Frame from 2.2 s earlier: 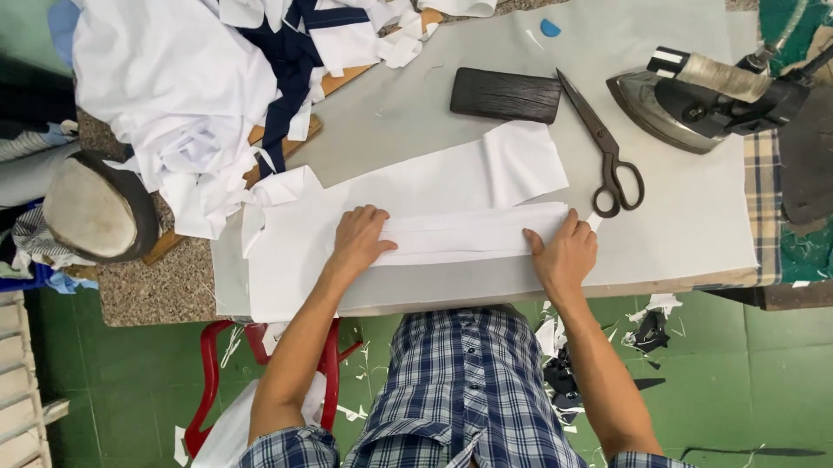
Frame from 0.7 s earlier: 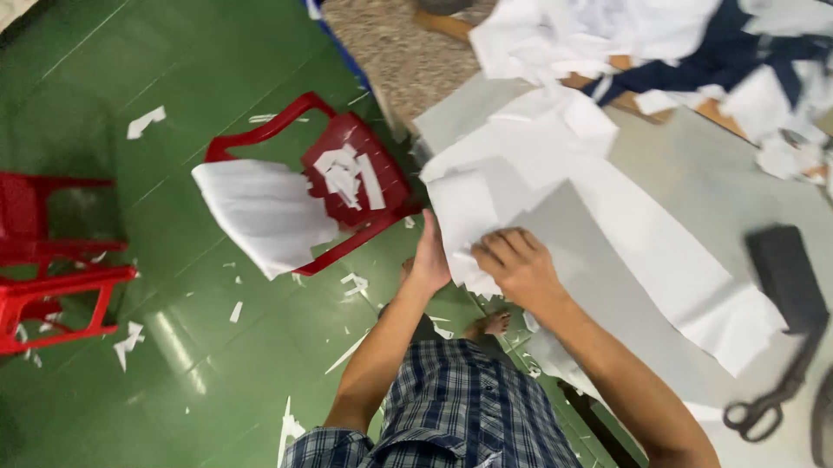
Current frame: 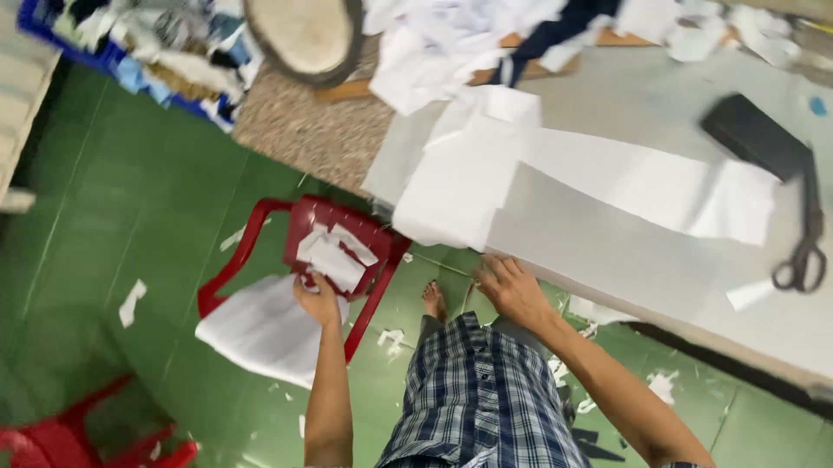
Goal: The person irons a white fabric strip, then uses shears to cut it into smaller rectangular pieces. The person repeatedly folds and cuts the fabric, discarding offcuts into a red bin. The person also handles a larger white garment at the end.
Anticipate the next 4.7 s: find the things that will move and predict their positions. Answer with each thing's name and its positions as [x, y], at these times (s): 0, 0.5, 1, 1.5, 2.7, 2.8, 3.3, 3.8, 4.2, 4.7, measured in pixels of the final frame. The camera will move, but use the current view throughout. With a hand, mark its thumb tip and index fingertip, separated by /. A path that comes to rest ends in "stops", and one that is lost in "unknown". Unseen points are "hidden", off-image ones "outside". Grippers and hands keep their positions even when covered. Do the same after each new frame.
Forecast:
folded white fabric strip: [333, 261] [353, 258] stops
long tapered white fabric panel: [644, 185] [655, 185] [641, 185] [660, 187] [687, 202] [697, 211] [699, 212] [688, 241] [681, 246] [694, 246]
large dark shears: [811, 227] [827, 233] outside stops
small white fabric scrap: [750, 294] [750, 294] [750, 294] [750, 294] [750, 294] [750, 294] outside outside stops
ragged white fabric remnant: [462, 169] [462, 169] [462, 169] [462, 169] [462, 169] [473, 173] [475, 171] [479, 193] stops
left hand: [319, 269]/[300, 274] [666, 225]/[672, 193] [796, 177]/[784, 141] [793, 166]/[779, 127] [617, 204]/[612, 166] [579, 187]/[567, 151] [537, 178]/[520, 148] [534, 237]/[498, 211] [544, 183]/[536, 160] [562, 200]/[557, 184]
right hand: [479, 283]/[476, 270] outside outside outside [753, 259]/[786, 230] [767, 276]/[802, 250] outside [762, 289]/[781, 270] [758, 283]/[778, 269] [756, 280]/[775, 262]

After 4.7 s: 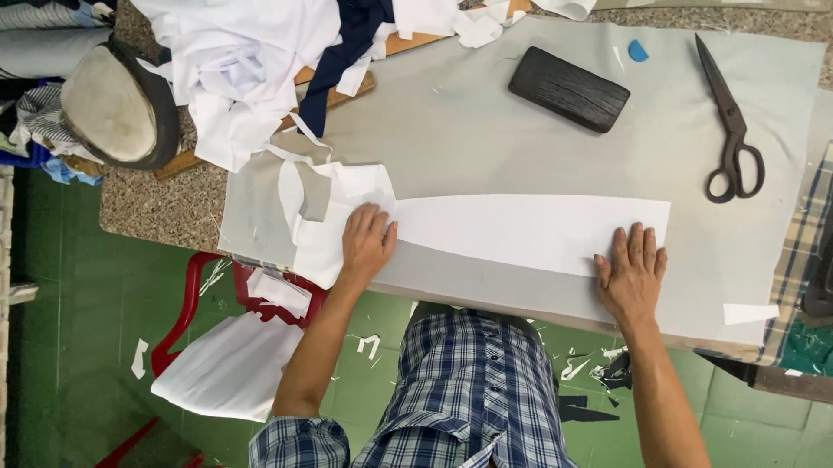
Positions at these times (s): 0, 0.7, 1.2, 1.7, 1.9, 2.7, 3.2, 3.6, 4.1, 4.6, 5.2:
narrow white band: [568, 7] [568, 7] [568, 7] outside outside [595, 8] [620, 210] [543, 240] [523, 241] stops
left hand: [389, 218]/[381, 204] [363, 193]/[359, 184] [446, 127]/[429, 92] [449, 116]/[432, 86] [447, 114]/[431, 86] [453, 119]/[446, 94] [527, 245]/[531, 237] [443, 230]/[440, 233] [423, 226]/[419, 227] [465, 266]/[457, 240] [464, 258]/[448, 223]
right hand: [596, 254]/[621, 229] [663, 252]/[692, 238] [590, 52]/[600, 30] outside outside [592, 13]/[602, 29] [701, 189]/[694, 178] [645, 257]/[647, 255] [627, 261]/[640, 251] [600, 277]/[622, 256] [592, 282]/[609, 257]

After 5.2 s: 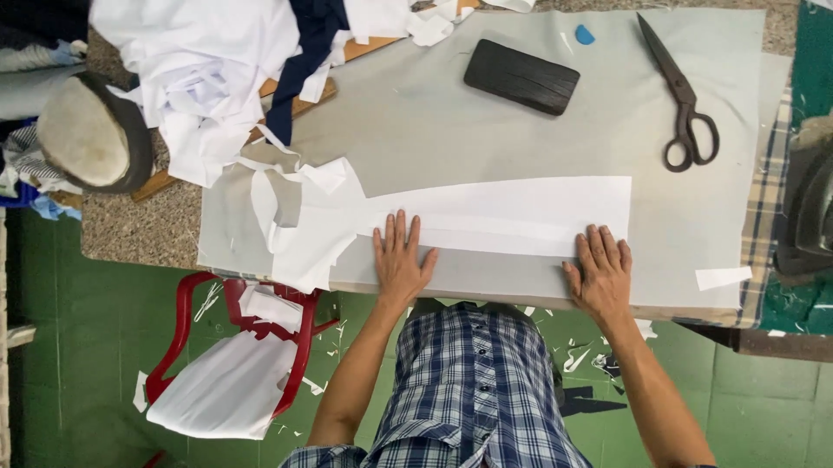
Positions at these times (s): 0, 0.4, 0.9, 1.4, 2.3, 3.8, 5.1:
large dark shears: [683, 95] [683, 95] [679, 107] [587, 228] [410, 282] [328, 273] [388, 322]
narrow white band: [495, 227] [498, 228] [494, 226] [493, 226] [474, 230] stops
left hand: [437, 249]/[418, 217] [438, 251]/[421, 220] [589, 283]/[583, 242] [515, 270]/[502, 235] [337, 248]/[330, 242] [309, 233]/[302, 207] [302, 213]/[296, 214]
right hand: [565, 262]/[579, 236] [689, 198]/[703, 181] [687, 167]/[703, 128] [591, 281]/[586, 268] [421, 306]/[435, 319] [314, 300]/[313, 310] [379, 354]/[369, 371]

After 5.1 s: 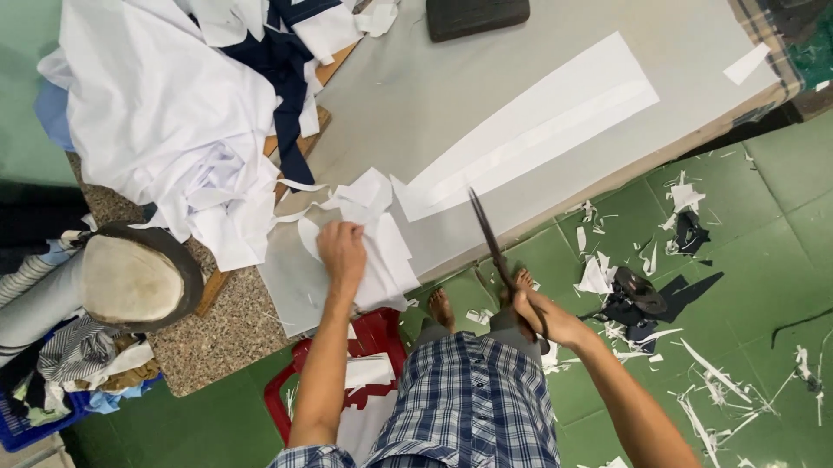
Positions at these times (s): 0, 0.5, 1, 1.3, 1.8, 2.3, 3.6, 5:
long tapered white fabric panel: [531, 131] [531, 131] [531, 131] [531, 131] [531, 131] [531, 131] [531, 131] [511, 126]
large dark shears: [500, 260] [687, 199] [665, 156] [664, 159] [682, 132] [686, 52] [698, 63] [648, 82]
narrow white band: [534, 144] [534, 144] [534, 144] [534, 144] [534, 144] [514, 151] [486, 154] [486, 154]
ragged white fabric remnant: [367, 241] [396, 270] stops
left hand: [360, 226]/[355, 231] [472, 215]/[443, 201] [446, 217]/[409, 207] [444, 217]/[410, 204] [466, 206]/[427, 190] [595, 136]/[549, 130] [637, 112]/[634, 100] [634, 111]/[636, 104]
right hand: [513, 288]/[510, 316] [711, 227]/[674, 245] [697, 180]/[662, 201] [692, 181]/[660, 205] [710, 155]/[676, 177] [733, 66]/[705, 83] [760, 27]/[740, 60] [696, 56]/[687, 82]

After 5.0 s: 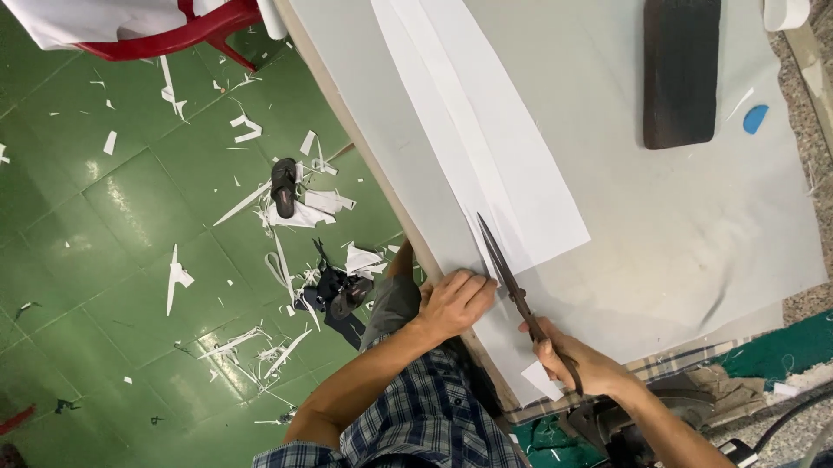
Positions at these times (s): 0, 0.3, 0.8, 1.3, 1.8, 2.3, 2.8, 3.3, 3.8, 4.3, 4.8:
long tapered white fabric panel: [482, 130] [480, 126] [480, 118] [477, 110] [473, 105] [470, 109] [470, 110] [475, 114] [475, 114] [476, 133] [481, 137]
large dark shears: [518, 295] [498, 261] [487, 228] [474, 203] [459, 179] [439, 143] [426, 120] [435, 124] [607, 345] [579, 324] [568, 305]
thin white fabric offcut: [482, 254] [477, 241] [471, 225] [462, 209] [456, 200] [450, 189] [443, 183] [446, 189] [279, 168] hidden hidden
left hand: [485, 280]/[492, 281] [493, 289]/[494, 284] [489, 289]/[490, 288] [486, 284]/[489, 286] [486, 283]/[486, 285] [483, 285]/[485, 285] [482, 282]/[482, 285] [472, 285]/[471, 285] [358, 259]/[334, 243] [517, 297]/[503, 250] [517, 293]/[503, 248]
right hand: [536, 340]/[513, 333] [515, 301]/[512, 323] [505, 262]/[508, 293] [490, 236]/[498, 271] [477, 204]/[487, 247] [455, 169]/[467, 210] [440, 138]/[456, 184] [450, 151]/[465, 193] [626, 406]/[594, 388] [610, 385]/[570, 359] [583, 362]/[565, 354]

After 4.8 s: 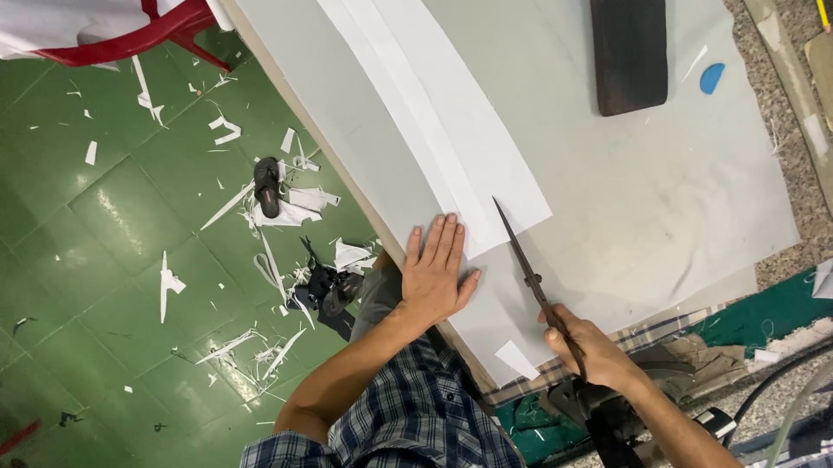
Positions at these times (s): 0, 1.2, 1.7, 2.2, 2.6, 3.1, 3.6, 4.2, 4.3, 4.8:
long tapered white fabric panel: [436, 114] [432, 104] [424, 94] [415, 81] [410, 73] [406, 70] [403, 68] [404, 64] [405, 61] [401, 57]
large dark shears: [534, 279] [499, 218] [497, 206] [482, 178] [464, 143] [457, 124] [445, 101] [424, 62] [423, 55] [404, 25]
narrow white band: [419, 114] [417, 105] [411, 99] [404, 88] [403, 86] [401, 88] [400, 92] [402, 88] stops
left hand: [480, 270]/[462, 225] [476, 258]/[458, 209] [451, 214]/[425, 163] [439, 178]/[412, 122] [436, 174]/[411, 119] [388, 93]/[351, 33] [368, 55]/outside [365, 50]/outside [364, 48]/outside [360, 41]/outside
right hand: [548, 334]/[535, 329] [509, 257]/[506, 266] [504, 239]/[508, 256] [485, 212]/[499, 223] [469, 179]/[477, 200] [460, 154]/[471, 182] [447, 131]/[460, 156] [426, 90]/[439, 122] [423, 81]/[439, 117] [404, 51]/[428, 89]

